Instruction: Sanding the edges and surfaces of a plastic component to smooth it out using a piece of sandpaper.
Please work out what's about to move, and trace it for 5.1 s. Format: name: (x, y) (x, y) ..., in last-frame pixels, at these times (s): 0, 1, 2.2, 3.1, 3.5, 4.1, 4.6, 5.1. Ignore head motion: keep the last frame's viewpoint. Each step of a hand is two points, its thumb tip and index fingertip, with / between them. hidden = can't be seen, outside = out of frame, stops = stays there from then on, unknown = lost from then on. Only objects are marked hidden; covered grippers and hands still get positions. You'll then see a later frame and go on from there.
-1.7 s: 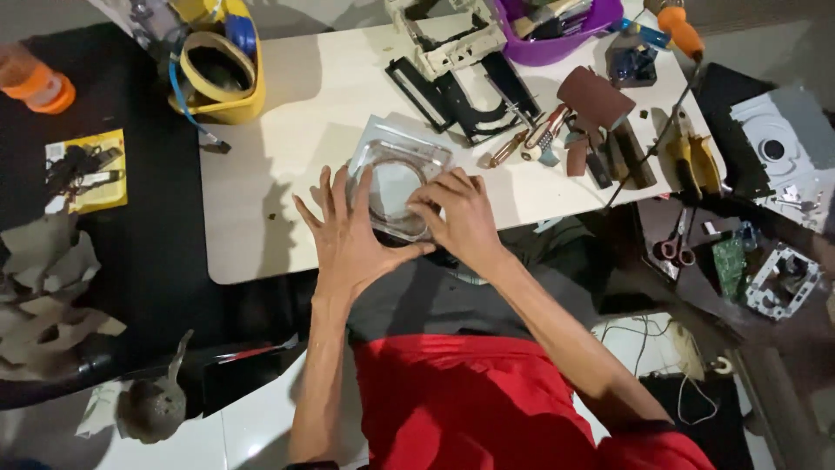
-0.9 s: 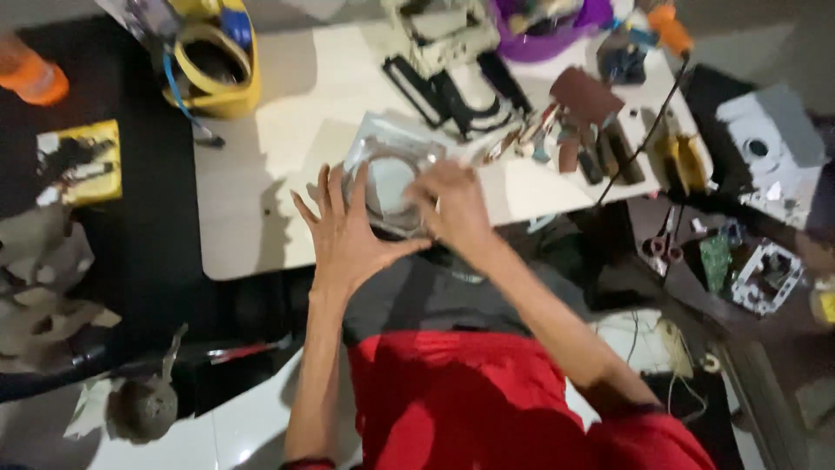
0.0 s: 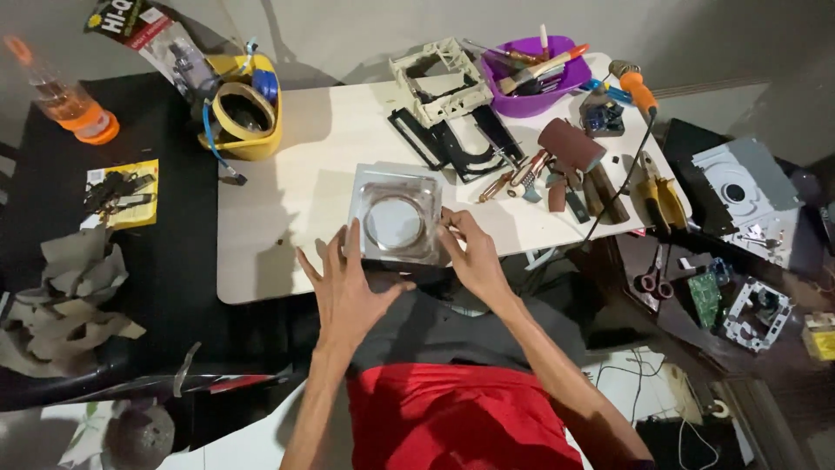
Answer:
small piece of sandpaper: (444, 226) (429, 216) (418, 202) (427, 209) (429, 211) (423, 206) (431, 216) (424, 205)
left hand: (408, 283)/(356, 214) (414, 271)/(408, 230) (442, 276)/(404, 208) (424, 269)/(406, 227) stops
right hand: (438, 230)/(439, 229) (430, 222)/(436, 219) (422, 209)/(428, 207) (429, 214)/(432, 216) (430, 219)/(436, 220) (428, 212)/(431, 211) (430, 218)/(431, 213) (423, 210)/(432, 213)

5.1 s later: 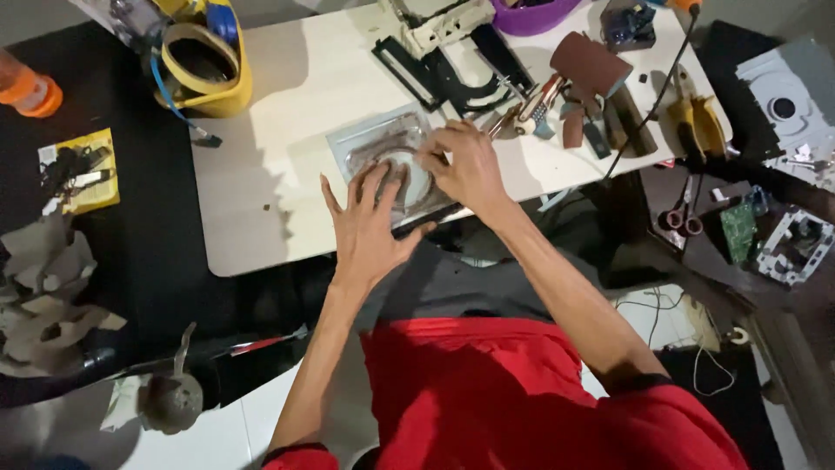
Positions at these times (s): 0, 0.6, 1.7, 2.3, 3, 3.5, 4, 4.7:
square silver-grey casing with round recess: (388, 166) (389, 165) (399, 169) (402, 175) (395, 172) (396, 179) (404, 186) (399, 186)
small piece of sandpaper: (421, 155) (430, 171) (496, 151) (478, 163) (468, 165) (445, 156) (385, 159) hidden
left hand: (423, 226)/(402, 184) (426, 227)/(402, 187) (461, 226)/(426, 165) (414, 223)/(371, 134) (394, 208)/(342, 127) (398, 234)/(331, 153) (429, 239)/(346, 164) (419, 227)/(345, 159)
right hand: (421, 162)/(430, 165) (432, 172)/(441, 176) (491, 152)/(492, 140) (466, 155)/(455, 150) (451, 208)/(459, 153) (444, 165)/(436, 145) (384, 168)/(385, 166) (398, 177)/(388, 178)

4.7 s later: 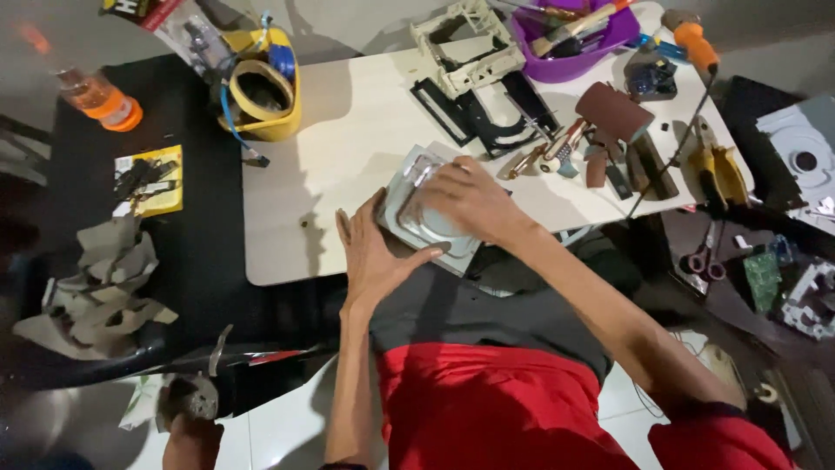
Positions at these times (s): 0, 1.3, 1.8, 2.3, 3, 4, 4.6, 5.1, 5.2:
square silver-grey casing with round recess: (433, 211) (446, 209) (446, 209) (446, 209) (460, 206) (459, 211) (453, 202) stops
small piece of sandpaper: hidden (488, 163) (496, 170) (508, 202) hidden hidden (507, 205) hidden hidden
left hand: (450, 250)/(385, 183) (434, 292)/(429, 264) unknown
right hand: (430, 203)/(421, 203) (488, 167)/(482, 161) (498, 173)/(490, 167) (513, 204)/(508, 198) (504, 219)/(498, 216) (508, 220)/(498, 212) (513, 208)/(509, 209) (472, 233)/(470, 233) (475, 232)/(470, 232)

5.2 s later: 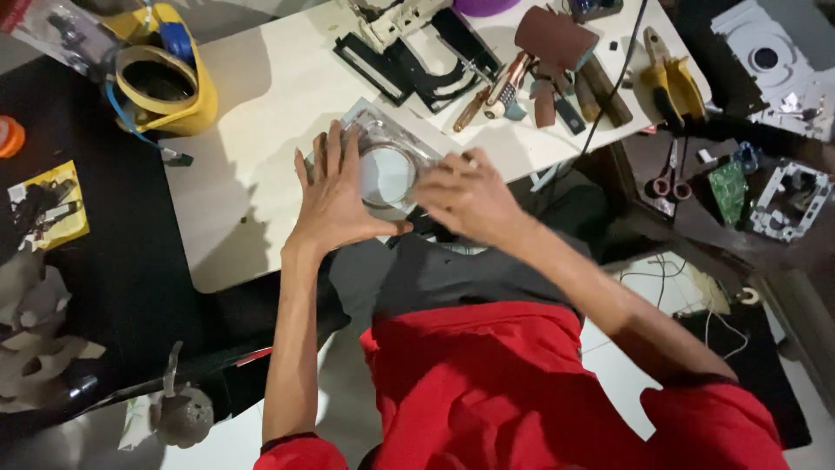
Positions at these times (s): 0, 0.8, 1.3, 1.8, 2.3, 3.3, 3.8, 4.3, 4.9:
right hand: (418, 198)/(414, 199) (410, 204)/(410, 204) (422, 185)/(423, 187) (414, 198)/(411, 200) (422, 177)/(425, 179) (408, 178)/(399, 177) (407, 162)/(400, 168) (409, 169)/(395, 167) (408, 167)/(404, 173)

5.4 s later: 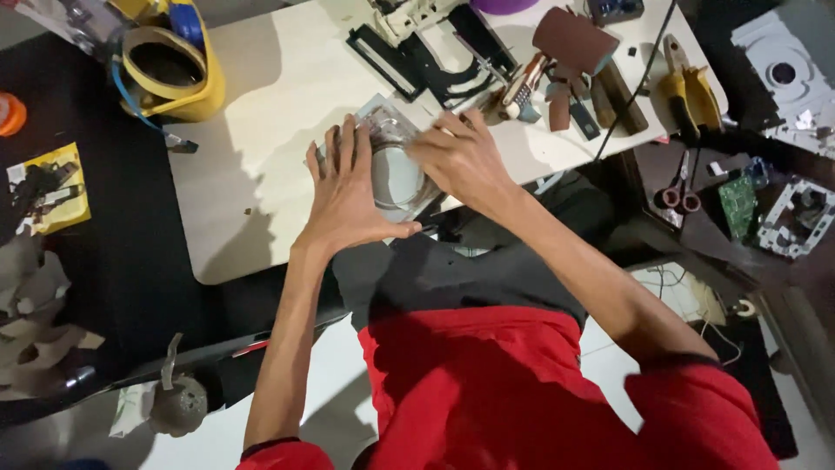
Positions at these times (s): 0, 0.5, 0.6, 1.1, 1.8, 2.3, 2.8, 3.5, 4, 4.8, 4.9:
right hand: (415, 152)/(416, 163) (423, 166)/(417, 171) (423, 165)/(415, 170) (419, 158)/(417, 167) (424, 161)/(423, 168) (421, 205)/(421, 205) (423, 204)/(422, 205) (424, 202)/(418, 203) (433, 191)/(427, 195) (425, 198)/(419, 207) (434, 192)/(426, 201)

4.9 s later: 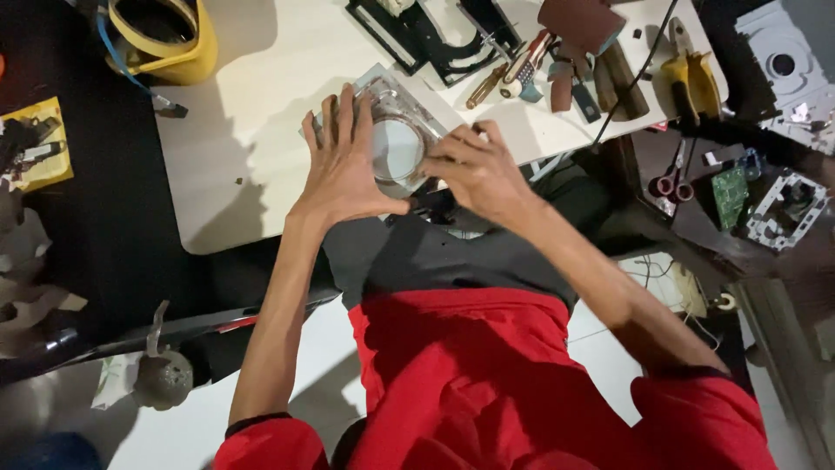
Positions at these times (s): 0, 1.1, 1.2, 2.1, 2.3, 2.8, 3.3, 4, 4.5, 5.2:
square silver-grey casing with round recess: (389, 140) (372, 137) stops
right hand: (431, 166)/(422, 176) (430, 158)/(422, 161) (432, 158)/(426, 163) (432, 156)/(418, 160) (432, 165)/(418, 167) (433, 151)/(419, 155) (429, 138)/(409, 143) (430, 140)/(414, 146) (431, 158)/(416, 158) (424, 170)/(410, 175)

